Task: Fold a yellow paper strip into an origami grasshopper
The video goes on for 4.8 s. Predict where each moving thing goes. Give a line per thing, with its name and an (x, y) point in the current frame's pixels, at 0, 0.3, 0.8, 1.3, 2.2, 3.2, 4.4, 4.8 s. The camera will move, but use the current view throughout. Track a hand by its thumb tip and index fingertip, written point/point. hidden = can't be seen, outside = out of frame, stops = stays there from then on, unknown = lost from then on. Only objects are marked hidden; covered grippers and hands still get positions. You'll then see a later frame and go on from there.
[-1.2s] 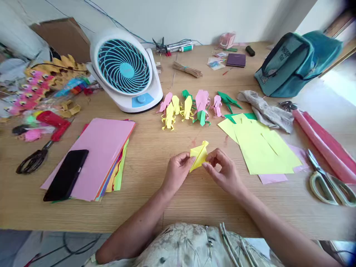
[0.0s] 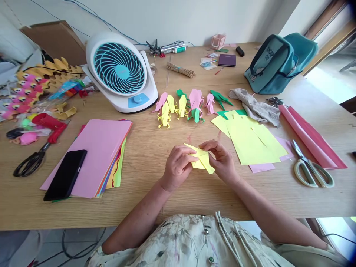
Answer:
yellow folded origami paper: (201, 159) (200, 159) (206, 165) (205, 163) (190, 152) (193, 163) (196, 152) (190, 156)
left hand: (191, 158)/(198, 161) (192, 158)/(197, 160) (201, 167)/(200, 169) (200, 166)/(202, 167) (186, 153)/(179, 138) (191, 153)/(192, 150) (191, 153)/(198, 149) (185, 154)/(192, 152)
right hand: (204, 153)/(204, 153) (204, 152)/(204, 152) (208, 155)/(201, 153) (203, 156)/(196, 154) (199, 152)/(198, 146) (196, 155)/(196, 157) (201, 151)/(201, 154) (200, 159)/(196, 159)

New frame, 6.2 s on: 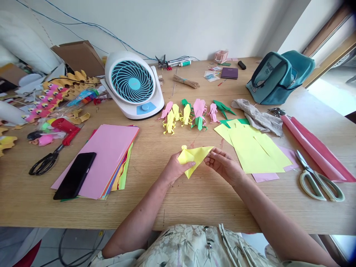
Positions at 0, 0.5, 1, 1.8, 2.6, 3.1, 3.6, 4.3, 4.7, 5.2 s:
yellow folded origami paper: (195, 157) (195, 160) (194, 165) (191, 169) (197, 161) (195, 165) (194, 167) stops
left hand: (198, 163)/(194, 154) (197, 159)/(195, 157) (196, 156)/(195, 162) (194, 158)/(192, 159) (195, 167)/(198, 168) (195, 166)/(196, 170) (192, 164)/(195, 165) (189, 166)/(193, 167) (189, 166)/(192, 167) (191, 164)/(194, 164)
right hand: (210, 153)/(207, 153) (205, 159)/(202, 151) (206, 160)/(203, 161) (205, 166)/(196, 165) (202, 162)/(199, 162) (201, 164)/(196, 160) (200, 165)/(196, 160) (200, 165)/(195, 161) (200, 164)/(196, 161) (198, 167)/(194, 161)

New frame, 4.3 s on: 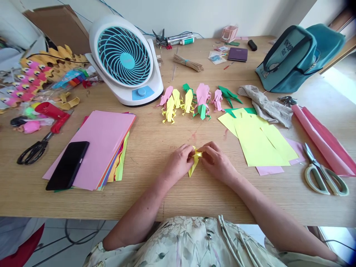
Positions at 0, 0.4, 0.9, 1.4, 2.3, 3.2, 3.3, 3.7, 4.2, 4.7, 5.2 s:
left hand: (190, 158)/(194, 159) (190, 158)/(193, 158) (192, 156)/(195, 155) (194, 159)/(195, 157) (197, 158)/(196, 158) (200, 157)/(202, 150) (201, 160)/(202, 150) (203, 162)/(201, 152) (194, 160)/(200, 155) (194, 160)/(198, 155) (195, 153)/(198, 147)

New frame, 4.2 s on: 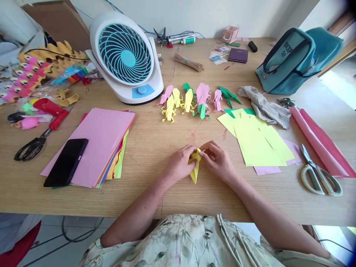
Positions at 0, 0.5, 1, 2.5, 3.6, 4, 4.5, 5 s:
left hand: (193, 159)/(199, 154) (193, 159)/(197, 154) (194, 152)/(197, 146) (202, 157)/(204, 145) (195, 149)/(194, 144) (191, 147)/(194, 139) (192, 149)/(188, 125) (194, 152)/(195, 148)
right hand: (200, 152)/(200, 153) (202, 157)/(200, 156) (198, 158)/(198, 149) (202, 155)/(199, 155) (203, 156)/(202, 156) (203, 154)/(201, 155) (204, 154)/(201, 155) (201, 162)/(199, 156)

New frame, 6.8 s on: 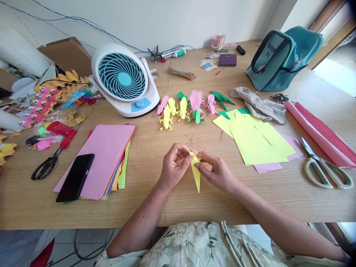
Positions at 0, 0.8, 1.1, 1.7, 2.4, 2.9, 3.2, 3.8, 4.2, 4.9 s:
yellow folded origami paper: (196, 168) (195, 169) (195, 170) (197, 173) (195, 172) (191, 177) (195, 178) (200, 156) (193, 155) (192, 157)
left hand: (194, 156)/(190, 155) (191, 156)/(191, 158) (192, 155)/(194, 153) (196, 158)/(199, 158) (196, 158)/(195, 159) (200, 161)/(200, 161) (205, 164)/(205, 163) (205, 160)/(195, 144) (199, 155)/(190, 144) (198, 156)/(193, 155)
right hand: (196, 165)/(189, 160) (196, 166)/(187, 162) (195, 166)/(188, 163) (196, 163)/(191, 168) (196, 162)/(195, 163) (192, 168)/(193, 163) (197, 166)/(197, 166) (208, 154)/(207, 155) (202, 161)/(199, 160) (202, 164)/(193, 161)

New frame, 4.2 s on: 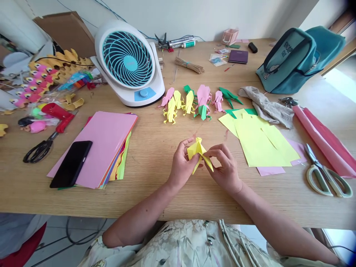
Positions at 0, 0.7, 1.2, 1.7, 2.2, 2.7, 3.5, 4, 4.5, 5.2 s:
yellow folded origami paper: (198, 152) (197, 154) (197, 153) (199, 152) (199, 152) (197, 150) (197, 149) (201, 148) (206, 148) (204, 144)
left hand: (205, 152)/(195, 140) (203, 153)/(197, 152) (205, 153)/(200, 149) (205, 162)/(205, 144) (207, 163)/(202, 141) (202, 159)/(202, 142) (204, 158)/(202, 137) (207, 160)/(202, 136) (208, 157)/(204, 153) (209, 160)/(205, 159)
right hand: (206, 159)/(204, 157) (206, 161)/(198, 158) (207, 159)/(202, 156) (208, 156)/(203, 154) (208, 157)/(202, 155) (207, 158)/(199, 155) (207, 159)/(197, 156) (207, 153)/(208, 154) (207, 151)/(212, 155) (216, 143)/(212, 153)

